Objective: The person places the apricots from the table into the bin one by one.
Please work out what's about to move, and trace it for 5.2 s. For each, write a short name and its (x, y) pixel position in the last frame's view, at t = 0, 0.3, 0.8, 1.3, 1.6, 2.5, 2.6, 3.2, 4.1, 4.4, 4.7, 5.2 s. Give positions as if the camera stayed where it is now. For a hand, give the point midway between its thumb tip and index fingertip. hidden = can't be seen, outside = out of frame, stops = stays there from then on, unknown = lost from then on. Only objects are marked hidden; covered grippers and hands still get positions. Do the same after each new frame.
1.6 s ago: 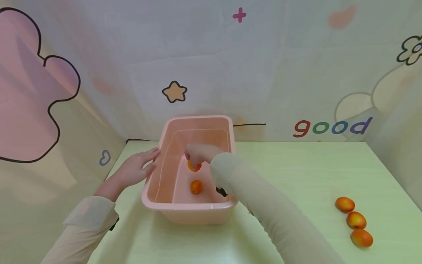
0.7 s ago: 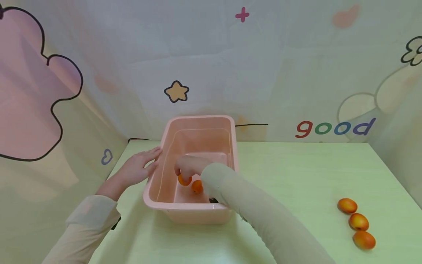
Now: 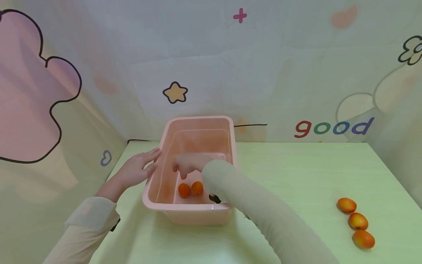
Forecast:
orange apricot: (347, 205) (347, 205) (347, 205) (347, 205) (347, 205) (347, 205) (347, 205) (347, 205) (348, 206) (347, 205) (344, 200) (333, 189)
right hand: (181, 172) (188, 165) (210, 153) (240, 155) (258, 159) (303, 173) (305, 174) (322, 183) (334, 193) (335, 195) (332, 192) (321, 183)

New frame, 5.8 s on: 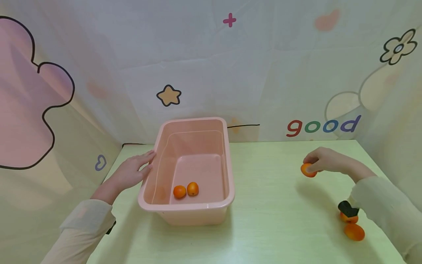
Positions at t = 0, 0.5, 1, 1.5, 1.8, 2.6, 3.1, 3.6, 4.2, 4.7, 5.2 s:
orange apricot: (309, 170) (293, 156) (276, 147) (252, 143) (240, 142) (206, 143) (193, 148) (187, 159) (187, 165) (188, 167) (185, 170)
right hand: (298, 166) (285, 154) (270, 145) (252, 143) (242, 142) (210, 143) (195, 151) (188, 161) (186, 166) (188, 169) (187, 164)

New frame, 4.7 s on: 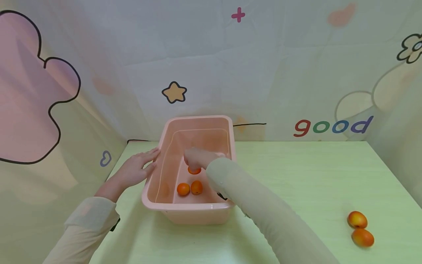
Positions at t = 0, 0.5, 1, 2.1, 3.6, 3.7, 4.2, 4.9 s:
orange apricot: (194, 169) (181, 172) stops
orange-yellow apricot: (357, 220) (357, 220) (357, 220) (357, 220) (357, 220) (357, 220) (357, 220) (367, 224)
right hand: (193, 167) (192, 163) (192, 161) (249, 146) (323, 186) (326, 189) (340, 198) (347, 205)

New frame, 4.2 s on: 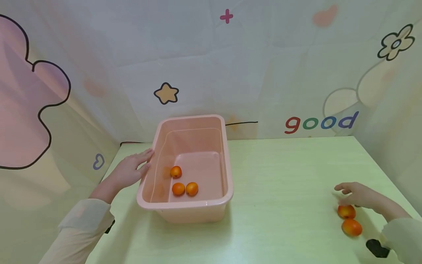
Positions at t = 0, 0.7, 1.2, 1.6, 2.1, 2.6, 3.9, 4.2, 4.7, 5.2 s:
orange-yellow apricot: (346, 211) (351, 213) (343, 194) (331, 181) (312, 168) (295, 156) (233, 141) (222, 142) (205, 152) (199, 164)
right hand: (329, 191) (336, 197) (328, 187) (319, 176) (303, 165) (287, 154) (233, 143) (223, 144) (206, 154) (200, 165)

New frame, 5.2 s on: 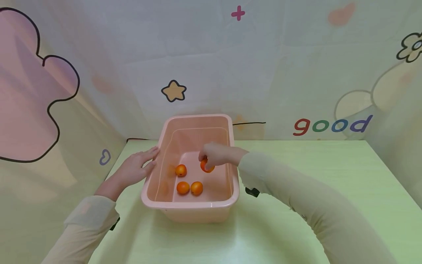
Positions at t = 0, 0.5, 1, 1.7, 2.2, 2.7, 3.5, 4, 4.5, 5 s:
orange-yellow apricot: (207, 165) (209, 163) (212, 169) (213, 196) stops
right hand: (206, 165) (206, 164) (210, 170) (211, 170) (226, 148) (276, 151) (311, 169) (326, 183) (339, 199) (348, 214)

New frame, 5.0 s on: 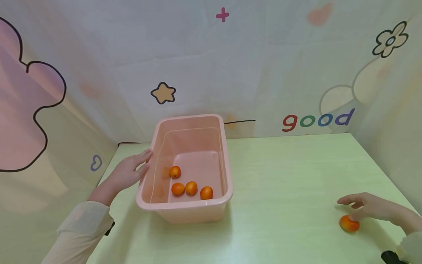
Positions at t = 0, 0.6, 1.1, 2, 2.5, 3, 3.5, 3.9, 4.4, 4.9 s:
orange apricot: (349, 224) (350, 227) (343, 220) (320, 183) (307, 167) (288, 151) (267, 142) (252, 138) (233, 134) (215, 133)
right hand: (336, 204) (340, 218) (333, 211) (312, 180) (301, 165) (284, 151) (265, 143) (252, 139) (235, 137) (219, 135)

